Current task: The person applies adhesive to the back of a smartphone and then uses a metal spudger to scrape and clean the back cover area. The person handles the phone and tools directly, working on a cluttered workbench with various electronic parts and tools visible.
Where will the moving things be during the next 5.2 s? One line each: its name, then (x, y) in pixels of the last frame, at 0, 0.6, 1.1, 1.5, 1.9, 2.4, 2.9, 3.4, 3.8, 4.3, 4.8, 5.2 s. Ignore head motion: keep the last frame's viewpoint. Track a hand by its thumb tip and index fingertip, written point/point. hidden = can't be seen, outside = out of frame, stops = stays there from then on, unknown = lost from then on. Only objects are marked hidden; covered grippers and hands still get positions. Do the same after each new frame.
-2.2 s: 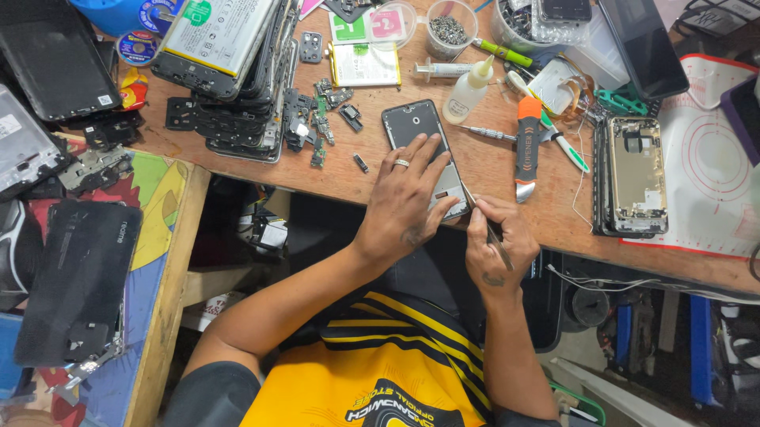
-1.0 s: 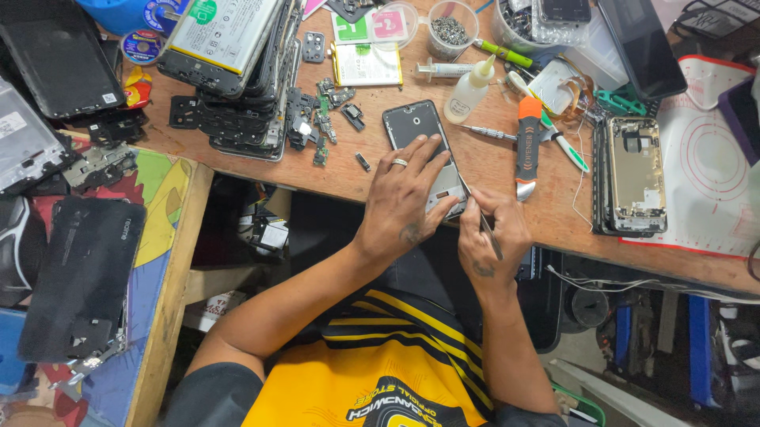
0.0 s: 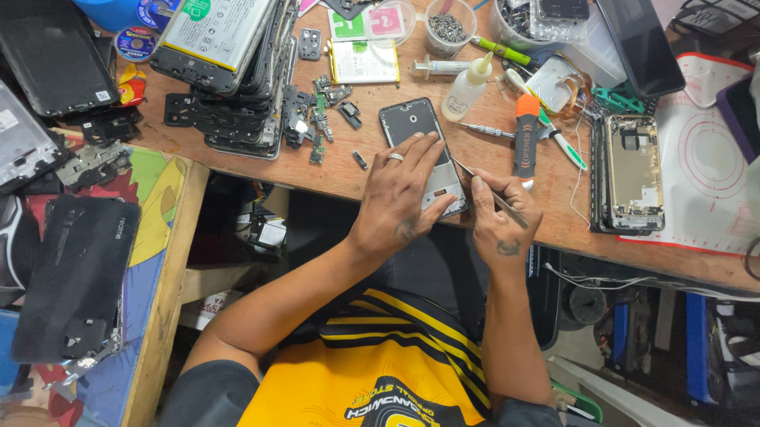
metal tweezers (spudger): (492, 195) (512, 198) (518, 212) (496, 205) (478, 205) (478, 207) (474, 206) (471, 191) (493, 180) (497, 198) (490, 196) (478, 201)
left hand: (451, 199)/(437, 140) (450, 178)/(458, 150) (462, 192)/(463, 177) (423, 206)/(405, 213) (444, 183)/(434, 137) (443, 185)/(434, 138) (444, 186)/(434, 140) (444, 186)/(434, 137) (444, 188)/(431, 134) (443, 174)/(447, 165) (418, 200)/(398, 217) (441, 181)/(431, 134)
right hand: (478, 180)/(476, 174) (503, 185)/(499, 178) (511, 205)/(502, 197) (486, 193)/(485, 182) (467, 188)/(469, 175) (468, 189)/(469, 176) (466, 185)/(466, 175) (461, 177)/(463, 165) (476, 169)/(472, 160) (484, 189)/(478, 181) (477, 183)/(474, 171) (466, 183)/(467, 169)

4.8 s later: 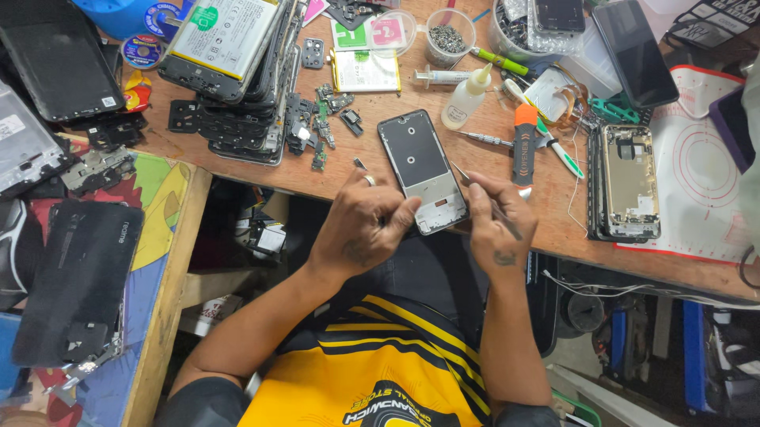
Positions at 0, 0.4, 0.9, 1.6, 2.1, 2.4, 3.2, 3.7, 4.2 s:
black and silver smartphone frame: (424, 172) (424, 174) (424, 171) (425, 175) (422, 187) stops
metal tweezers (spudger): (489, 202) (476, 206) (474, 197) (493, 176) (473, 222) (467, 218) (464, 199) (469, 213) (468, 187)
left hand: (417, 205)/(398, 221) (441, 186)/(430, 140) (441, 190)/(430, 142) (440, 194)/(429, 143) (443, 193)/(427, 145) (444, 193)/(422, 141) (442, 193)/(422, 140) (442, 194)/(423, 141) (441, 194)/(418, 137)
right hand: (476, 188)/(473, 176) (465, 188)/(466, 174) (464, 177)/(464, 168) (479, 163)/(472, 154) (462, 203)/(463, 190) (457, 200)/(459, 188) (453, 183)/(454, 171) (460, 193)/(461, 183) (454, 173)/(454, 161)

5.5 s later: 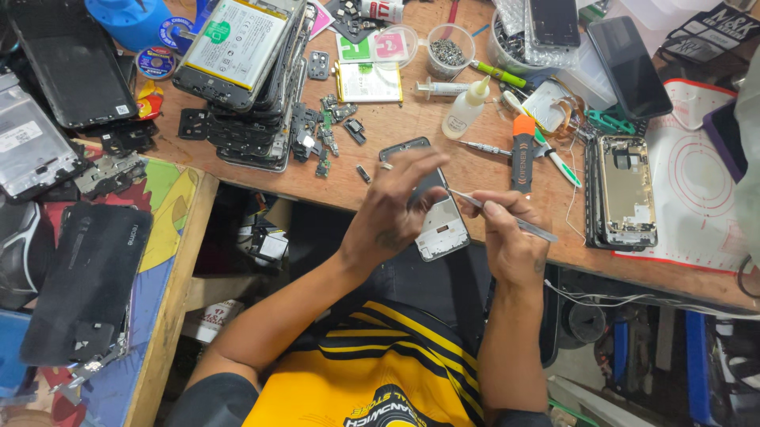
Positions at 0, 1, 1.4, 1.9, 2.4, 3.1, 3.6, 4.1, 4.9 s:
metal tweezers (spudger): (503, 215) (477, 204) (474, 204) (477, 200) (460, 202) (455, 203) (454, 194) (469, 176) (449, 197)
left hand: (441, 192)/(439, 157) (426, 226)/(425, 215) (431, 221)/(419, 218) (425, 196)/(419, 176) (433, 188)/(414, 139) (430, 187)/(413, 138) (430, 185)/(416, 137) (428, 186)/(412, 131) (429, 186)/(414, 131)
right hand: (493, 206)/(480, 194) (451, 198)/(455, 180) (447, 201)/(453, 182) (469, 198)/(471, 167) (457, 194)/(452, 183) (448, 191)/(442, 177) (447, 179)/(444, 167) (459, 167)/(450, 156) (443, 186)/(441, 170)

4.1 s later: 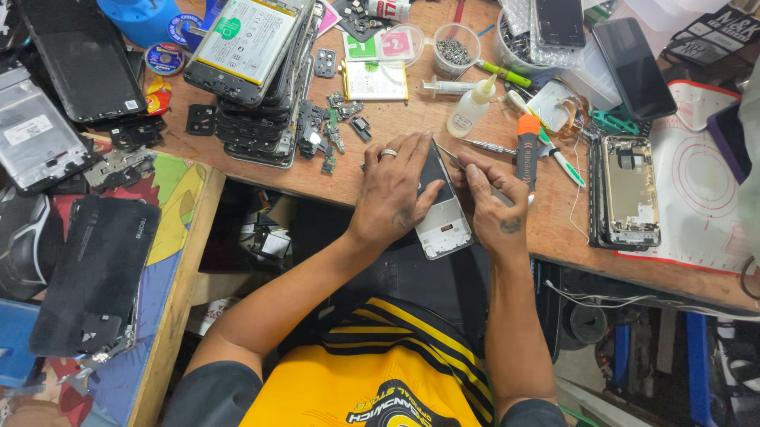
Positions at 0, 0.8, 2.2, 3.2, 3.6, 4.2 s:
metal tweezers (spudger): (480, 178) (459, 198) (451, 185) (457, 198) (453, 191) (460, 178)
right hand: (470, 169)/(461, 157) (454, 187)/(452, 171) (447, 184)/(445, 166) (452, 193)/(449, 174) (449, 186)/(446, 169) (452, 170)/(448, 154)

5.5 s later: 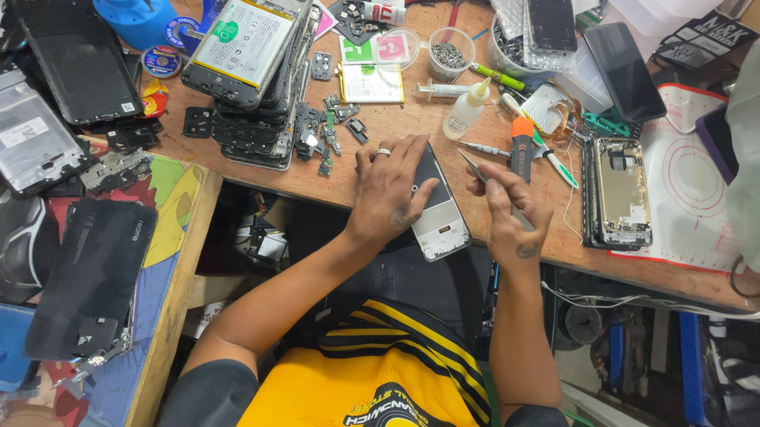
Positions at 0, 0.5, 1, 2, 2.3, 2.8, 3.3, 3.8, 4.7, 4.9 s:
metal tweezers (spudger): (496, 191) (475, 206) (471, 207) (486, 216) (477, 249) (464, 256) (457, 262) (507, 224) (458, 187) (458, 184)
left hand: (435, 185)/(424, 136) (436, 157)/(435, 155) (439, 147)/(429, 142) (428, 164)/(411, 167) (426, 232)/(424, 217) (404, 237)/(393, 233) (396, 242)/(382, 245) (386, 226)/(359, 237) (429, 162)/(421, 129) (429, 163)/(417, 132)
right hand: (493, 184)/(486, 168) (468, 198)/(462, 182) (464, 199)/(462, 182) (483, 208)/(476, 192) (471, 244)/(453, 230) (465, 255)/(442, 245) (462, 262)/(439, 255) (513, 220)/(497, 202) (451, 177)/(447, 161) (448, 174)/(444, 158)

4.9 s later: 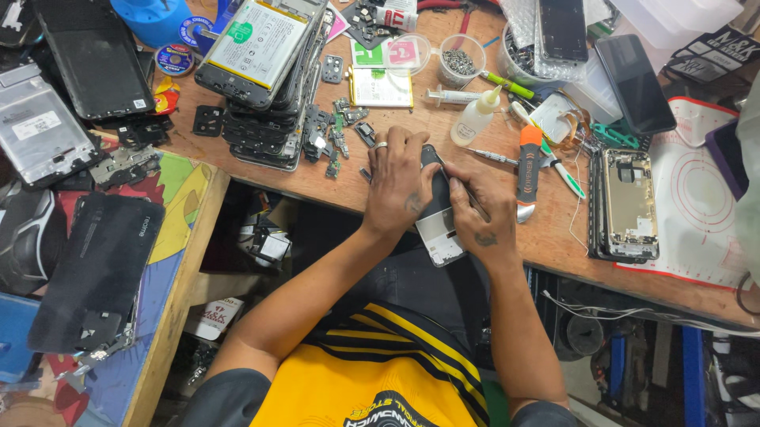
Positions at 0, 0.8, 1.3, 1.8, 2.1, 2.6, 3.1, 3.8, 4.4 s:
metal tweezers (spudger): (465, 190) (472, 202) (457, 203) (456, 212) (455, 215) stops
left hand: (437, 168)/(425, 137) (436, 154)/(439, 151) (436, 144)/(434, 141) (429, 137)/(427, 137) (422, 130)/(425, 129) (435, 112)/(419, 125) (431, 143)/(430, 143) (429, 147)/(430, 142) (416, 134)/(422, 132)
right hand: (456, 180)/(451, 163) (464, 191)/(460, 174) (449, 197)/(445, 180) (449, 206)/(442, 181) stops

